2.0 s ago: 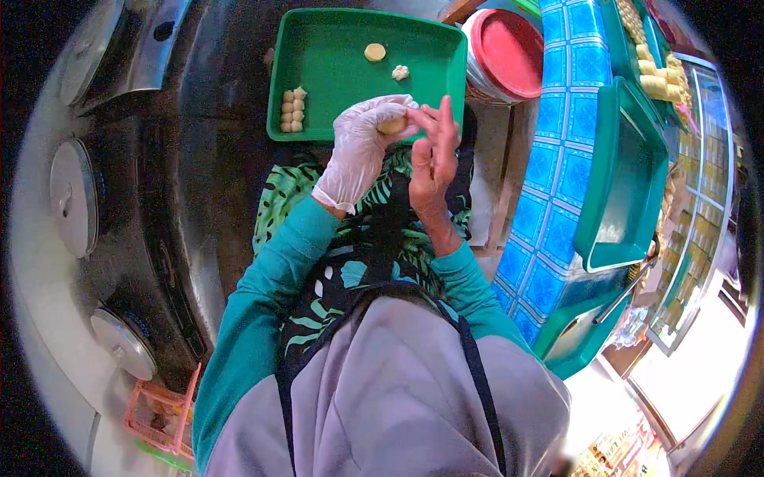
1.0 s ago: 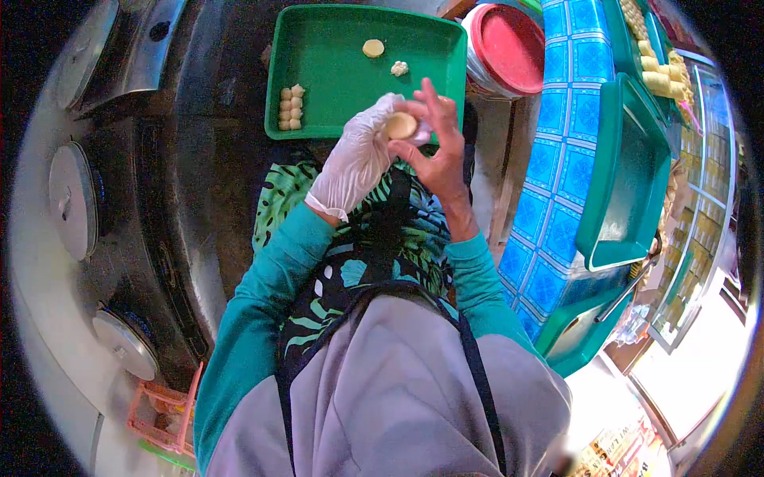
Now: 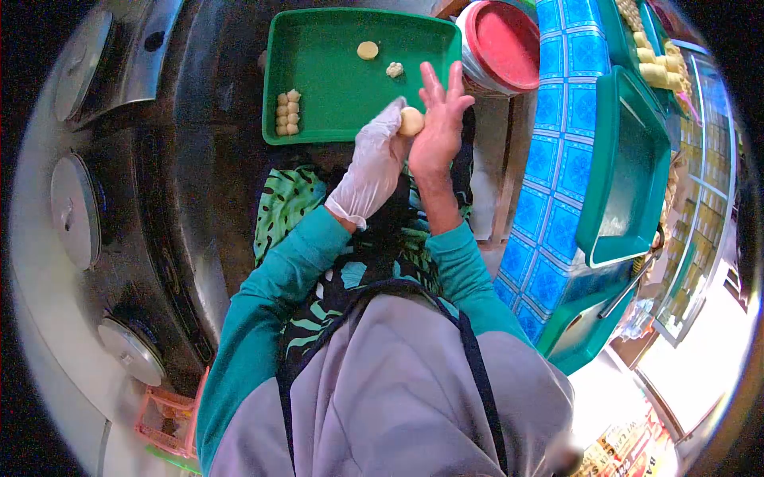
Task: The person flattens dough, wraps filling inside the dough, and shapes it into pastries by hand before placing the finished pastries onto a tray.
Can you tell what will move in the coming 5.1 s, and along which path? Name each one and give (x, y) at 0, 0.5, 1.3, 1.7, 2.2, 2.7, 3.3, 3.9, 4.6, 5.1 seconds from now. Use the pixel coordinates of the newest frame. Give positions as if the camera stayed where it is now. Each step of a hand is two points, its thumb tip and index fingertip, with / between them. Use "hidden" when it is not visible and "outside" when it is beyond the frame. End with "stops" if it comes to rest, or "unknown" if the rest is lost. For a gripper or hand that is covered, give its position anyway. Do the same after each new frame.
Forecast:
round filled pastry: (411, 122) (412, 128) (410, 131) (413, 134) (404, 142) (418, 133) (415, 137) (664, 193) (611, 160) hidden
left hand: (390, 103)/(405, 96) (392, 113)/(408, 109) (390, 112)/(404, 107) (411, 124)/(411, 114) (399, 119)/(405, 119) (403, 122)/(413, 117) (408, 129)/(408, 117) (518, 116)/(524, 91) (627, 147)/(628, 172) (289, 139)/(291, 118)
right hand: (475, 100)/(458, 63) (485, 102)/(467, 68) (470, 83)/(434, 59) (473, 102)/(447, 62) (473, 94)/(439, 61) (498, 101)/(461, 68) (422, 138)/(424, 129) (673, 206)/(682, 196) (631, 173)/(637, 148) (336, 96)/(329, 80)

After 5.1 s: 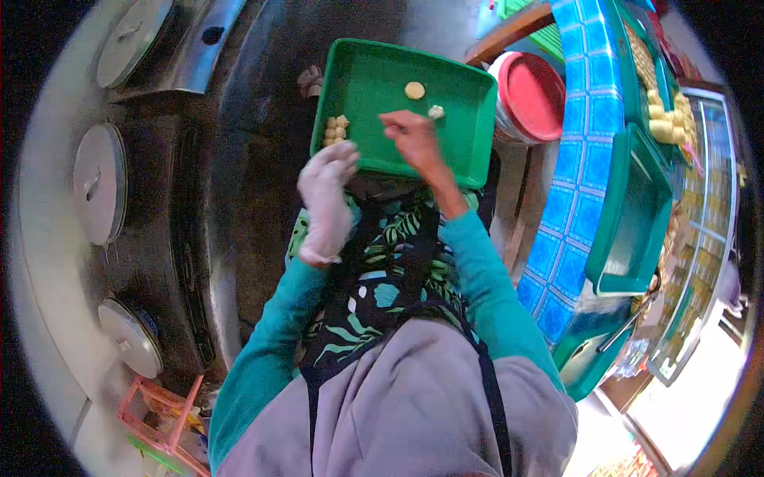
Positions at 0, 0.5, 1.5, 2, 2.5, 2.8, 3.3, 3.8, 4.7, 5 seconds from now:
pale dough lump for wrapper: (436, 112) (436, 112) (431, 102) (429, 97) (446, 114) (476, 102) (437, 94) (410, 123) (408, 131) (404, 136)
small pointed dough piece: (343, 122) (396, 110) (399, 133) (402, 134) hidden hidden hidden (346, 110) stops
left hand: (344, 162)/(347, 143) (342, 150)/(348, 134) (411, 168)/(402, 141) (400, 140)/(391, 120) (405, 137)/(403, 131) (403, 137)/(400, 130) (362, 114)/(361, 108) (402, 156)/(405, 134) (417, 171)/(405, 170) (413, 172)/(406, 168)
right hand: (386, 130)/(381, 113) (391, 112)/(396, 114) (418, 75)/(412, 68) (435, 101)/(428, 96) (441, 114)/(443, 117) (473, 109)/(474, 104) (439, 96)/(445, 92) (411, 126)/(411, 122) (415, 94)/(406, 69) (408, 93)/(392, 70)

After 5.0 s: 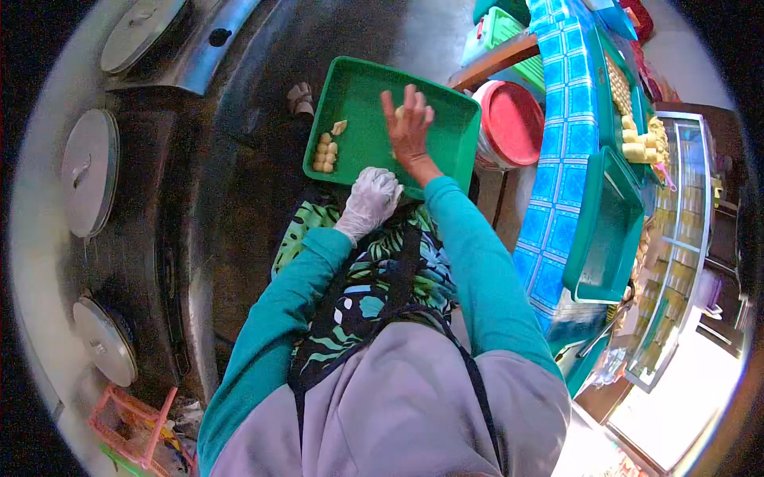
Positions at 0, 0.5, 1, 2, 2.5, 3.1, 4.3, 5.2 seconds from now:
yellow filling disc: (400, 113) (400, 113) (400, 113) (400, 113) (400, 113) (400, 113) (402, 151) (403, 150)
left hand: (401, 189)/(395, 186) (389, 187)/(388, 185) (399, 170)/(391, 144) (406, 174)/(401, 146) (397, 174)/(394, 148) (401, 183)/(397, 157) (391, 151)/(388, 144) (395, 145)/(395, 130)
right hand: (400, 115)/(389, 92) (399, 113)/(393, 87) (423, 153)/(412, 136) (423, 162)/(409, 147) (416, 156)/(402, 143) (417, 176)/(403, 167) (405, 155)/(406, 136) (399, 149)/(402, 145)

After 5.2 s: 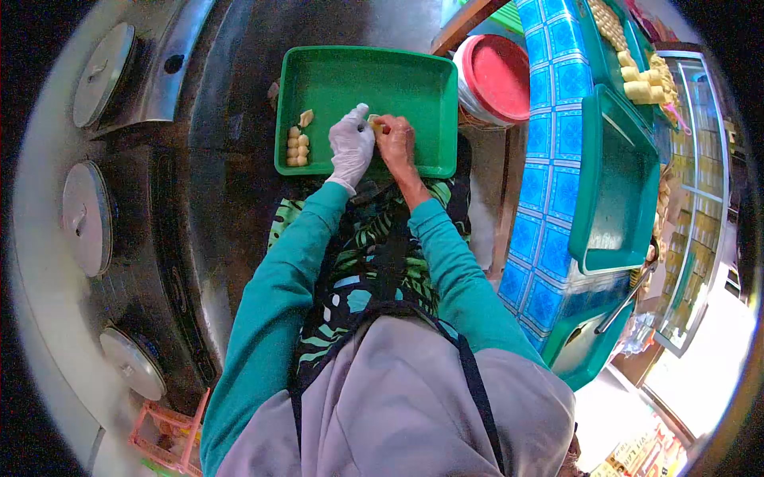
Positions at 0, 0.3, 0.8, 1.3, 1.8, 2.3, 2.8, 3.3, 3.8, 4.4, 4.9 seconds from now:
yellow filling disc: (377, 126) (377, 128) (376, 132) (377, 144) (377, 129) (378, 140) hidden hidden hidden hidden hidden
pale dough lump for wrapper: (374, 125) (375, 126) (376, 128) (379, 143) (384, 129) (376, 137) (387, 134) (392, 154) (389, 156) (394, 159) (397, 156)
left hand: (365, 124)/(362, 108) (377, 119)/(370, 118) (362, 126)/(366, 125) (375, 131)/(384, 127) (369, 117)/(381, 111) (376, 130)/(383, 128) (382, 133)/(390, 131) (397, 143)/(405, 137) (394, 140)/(404, 137) (393, 139)/(401, 132) (401, 144)/(409, 139)
right hand: (372, 127)/(375, 122) (371, 127)/(373, 123) (381, 125)/(378, 121) (389, 132)/(379, 122) (423, 89)/(421, 89) (382, 127)/(383, 125) (397, 151)/(394, 140) (407, 140)/(404, 135) (408, 151)/(397, 141) (411, 141)/(391, 140) (425, 138)/(390, 133)

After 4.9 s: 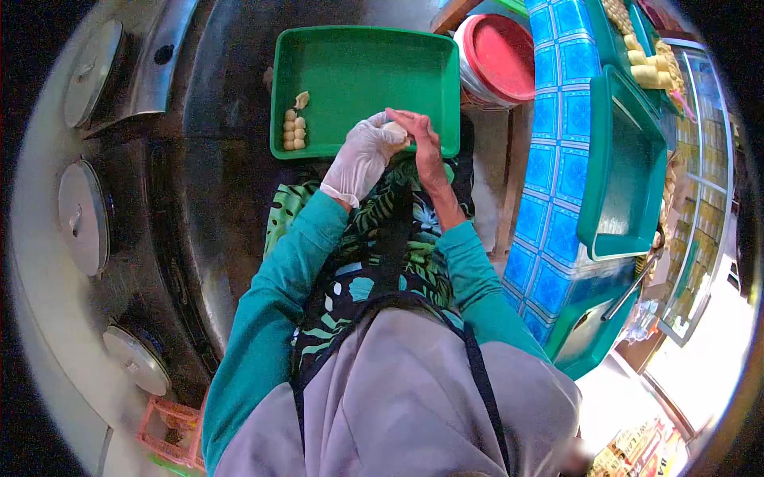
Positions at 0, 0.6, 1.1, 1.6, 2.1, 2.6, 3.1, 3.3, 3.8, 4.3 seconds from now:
pale dough lump for wrapper: (398, 136) (408, 151) (392, 150) (401, 141) (398, 147) (397, 132) (383, 115) (382, 111) (389, 123) (393, 128)
left hand: (401, 124)/(410, 118) (404, 139)/(408, 133) (397, 139)/(399, 134) (397, 135)/(404, 130) (393, 137)/(400, 137) (399, 126)/(400, 122) (372, 110)/(378, 102) (369, 111)/(378, 103) (387, 115)/(389, 105) (395, 124)/(400, 114)
right hand: (426, 116)/(390, 113) (410, 136)/(405, 133) (397, 157)/(400, 153) (404, 152)/(410, 133) (402, 147)/(402, 140) (409, 123)/(410, 125) (414, 111)/(410, 106) (405, 112)/(406, 107) (395, 127)/(398, 114) (406, 131)/(403, 122)

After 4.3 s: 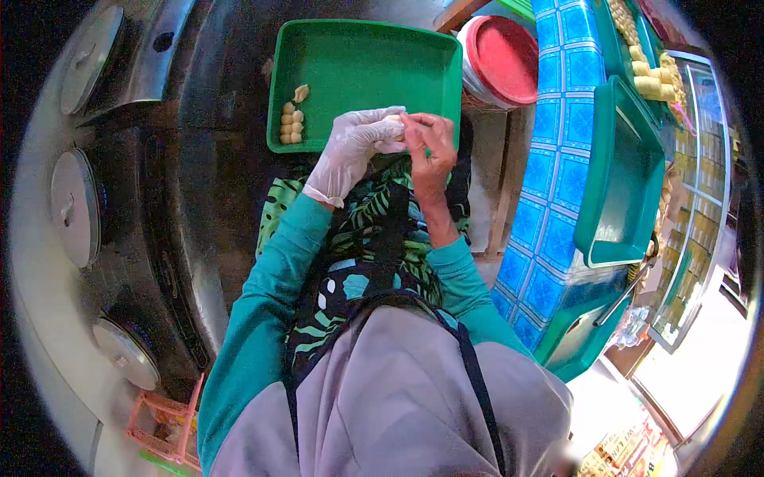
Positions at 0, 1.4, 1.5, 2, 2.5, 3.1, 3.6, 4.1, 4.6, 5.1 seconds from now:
pale dough lump for wrapper: (394, 125) (402, 139) (403, 139) (384, 137) (412, 129) (410, 137) (412, 138) (417, 137) (411, 143) (423, 144)
left hand: (397, 122)/(401, 112) (404, 128)/(409, 120) (407, 128)/(412, 118) (375, 103)/(400, 99) (394, 118)/(409, 104) (424, 137)/(420, 116) (392, 111)/(420, 114) (394, 121)/(411, 114) (399, 120)/(410, 112) (407, 129)/(422, 121)
right hand: (407, 130)/(404, 120) (415, 141)/(414, 131) (422, 141)/(416, 129) (408, 164)/(392, 123) (442, 138)/(457, 104) (410, 160)/(444, 122) (405, 151)/(443, 110) (411, 154)/(443, 116) (399, 159)/(441, 121) (408, 155)/(449, 122)

